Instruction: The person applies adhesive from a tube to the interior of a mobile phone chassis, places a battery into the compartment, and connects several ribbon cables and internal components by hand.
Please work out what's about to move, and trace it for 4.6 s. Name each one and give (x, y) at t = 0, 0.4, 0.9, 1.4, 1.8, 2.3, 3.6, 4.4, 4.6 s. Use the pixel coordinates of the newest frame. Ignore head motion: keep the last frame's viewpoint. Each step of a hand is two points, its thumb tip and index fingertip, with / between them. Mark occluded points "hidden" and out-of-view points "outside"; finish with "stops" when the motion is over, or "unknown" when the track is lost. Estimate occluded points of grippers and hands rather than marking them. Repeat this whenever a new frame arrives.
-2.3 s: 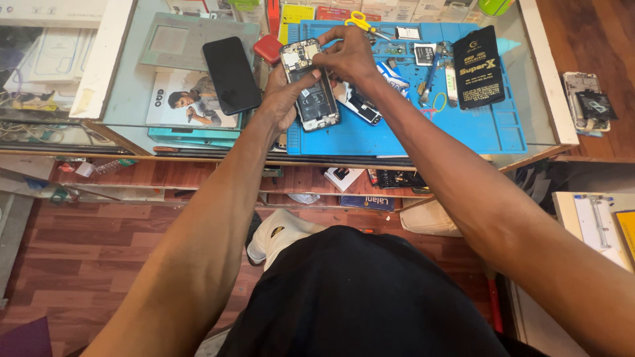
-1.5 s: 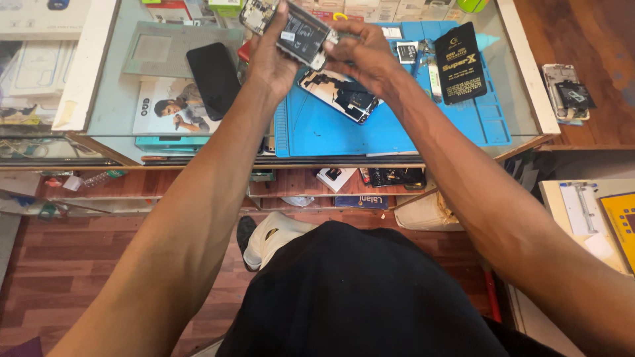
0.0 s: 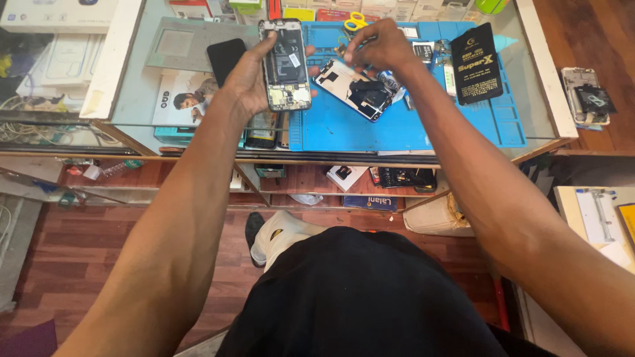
open phone chassis with battery: (285, 64) (332, 78) (341, 80) (339, 84) (337, 89) (338, 79) (343, 87) (332, 80) (333, 81)
small phone circuit component: (340, 50) (354, 26) (345, 27) (341, 36) (339, 46) (342, 34) (345, 45) hidden hidden
left hand: (271, 28)/(301, 37) (305, 26)/(352, 45) (293, 19)/(361, 46) (311, 23)/(359, 53) (327, 27)/(357, 57) (333, 29)/(351, 50) (341, 36)/(344, 46) (324, 29)/(337, 43) (324, 30)/(331, 40)
right hand: (350, 62)/(351, 57) outside (354, 31)/(357, 21) (353, 39)/(351, 29) (350, 53)/(346, 40) (349, 37)/(349, 21) (352, 37)/(353, 33) (368, 18)/(379, 27) (348, 34)/(357, 8)

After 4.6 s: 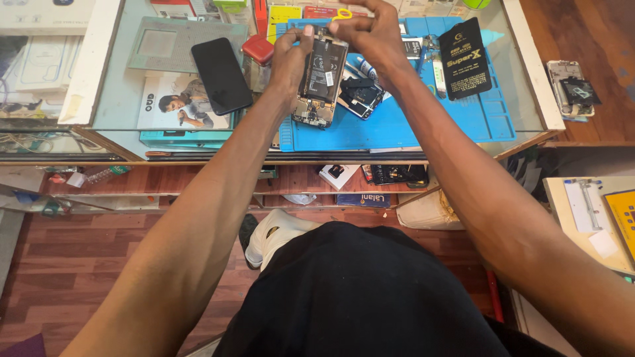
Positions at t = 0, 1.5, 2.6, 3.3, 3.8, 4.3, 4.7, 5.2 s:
open phone chassis with battery: (320, 79) (326, 84) (325, 48) (324, 55) (330, 62) (330, 64) (331, 64) (318, 46)
left hand: (309, 27)/(317, 38) (328, 44)/(328, 45) outside/(280, 17) (321, 47)/(318, 20) (329, 50)/(330, 25) (328, 50)/(330, 30) (329, 51)/(333, 33) (331, 43)/(326, 18)
right hand: (334, 31)/(342, 4) (331, 39)/(334, 15) (368, 41)/(366, 24) (343, 36)/(338, 18) (344, 41)/(342, 33) (344, 43)/(341, 34) (346, 41)/(345, 39) (352, 20)/(348, 3)

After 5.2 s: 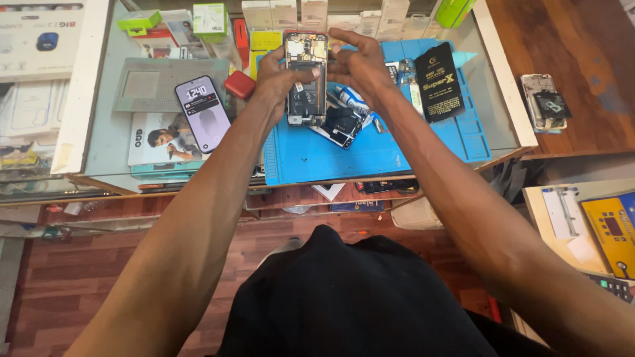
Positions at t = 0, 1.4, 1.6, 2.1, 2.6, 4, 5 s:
open phone chassis with battery: (306, 79) (285, 92) (288, 96) (286, 90) (288, 83) (301, 54) (305, 59)
left hand: (318, 76)/(312, 52) (290, 76)/(287, 69) (291, 78)/(285, 70) (287, 70)/(280, 61) (290, 64)/(282, 65) (314, 92)/(283, 31) (317, 73)/(312, 49)
right hand: (336, 54)/(332, 38) (363, 74)/(360, 66) (336, 93)/(330, 98) (327, 103)/(319, 105) (324, 97)/(319, 96) (337, 81)/(330, 71) (332, 76)/(326, 75)

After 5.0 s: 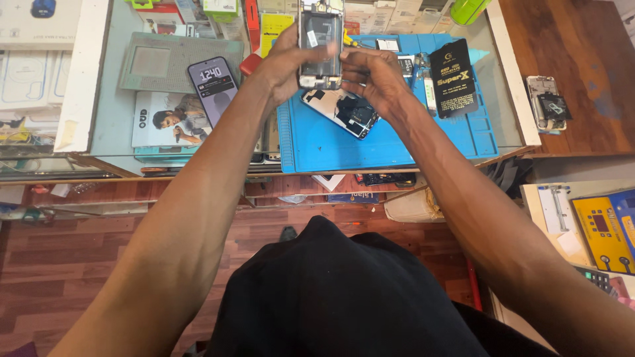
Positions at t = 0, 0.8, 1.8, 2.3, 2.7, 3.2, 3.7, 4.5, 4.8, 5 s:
open phone chassis with battery: (320, 38) (321, 48) (318, 53) (315, 56) stops
right hand: (347, 58)/(341, 56) (346, 42)/(343, 40) (353, 37)/(347, 32) (347, 30)/(341, 16) (346, 33)/(347, 25) (346, 33)/(346, 26) (347, 33)/(347, 25) (343, 36)/(344, 25) stops

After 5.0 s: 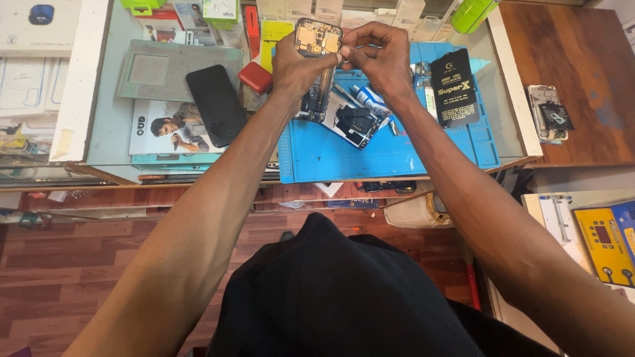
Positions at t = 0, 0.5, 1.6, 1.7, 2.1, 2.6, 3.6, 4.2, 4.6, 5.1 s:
open phone chassis with battery: (315, 71) (317, 76) (316, 74) (317, 76) (317, 83) (316, 85) (315, 86) (315, 86) (316, 84) (316, 80)
left hand: (338, 58)/(323, 45) (339, 58)/(331, 50) (331, 53)/(322, 44) (330, 56)/(324, 48) (331, 61)/(320, 44) (330, 62)/(322, 48) (330, 58)/(324, 52) (329, 54)/(320, 48) (327, 49)/(318, 44) (331, 48)/(320, 40)
right hand: (343, 49)/(345, 40) (343, 48)/(344, 34) (346, 45)/(347, 39) (342, 46)/(341, 37) (337, 51)/(339, 46) (337, 56)/(352, 38) (336, 58)/(356, 42) (336, 59)/(350, 46) (332, 56)/(343, 44) (334, 51)/(358, 33)

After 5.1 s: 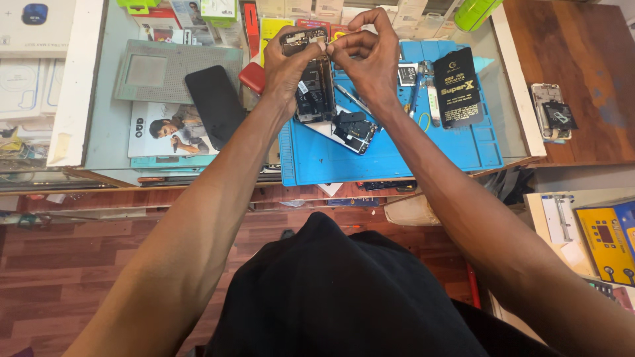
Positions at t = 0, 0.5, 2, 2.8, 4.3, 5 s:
open phone chassis with battery: (311, 76) (312, 76) (310, 80) (315, 82) (314, 81) (320, 86)
left hand: (325, 43)/(314, 35) (324, 49)/(316, 38) (321, 47)/(317, 47) (325, 55)/(318, 33) stops
right hand: (329, 47)/(353, 27) (330, 50)/(354, 31) (325, 53)/(346, 41) (329, 54)/(346, 34) (330, 55)/(348, 38) (326, 59)/(337, 43)

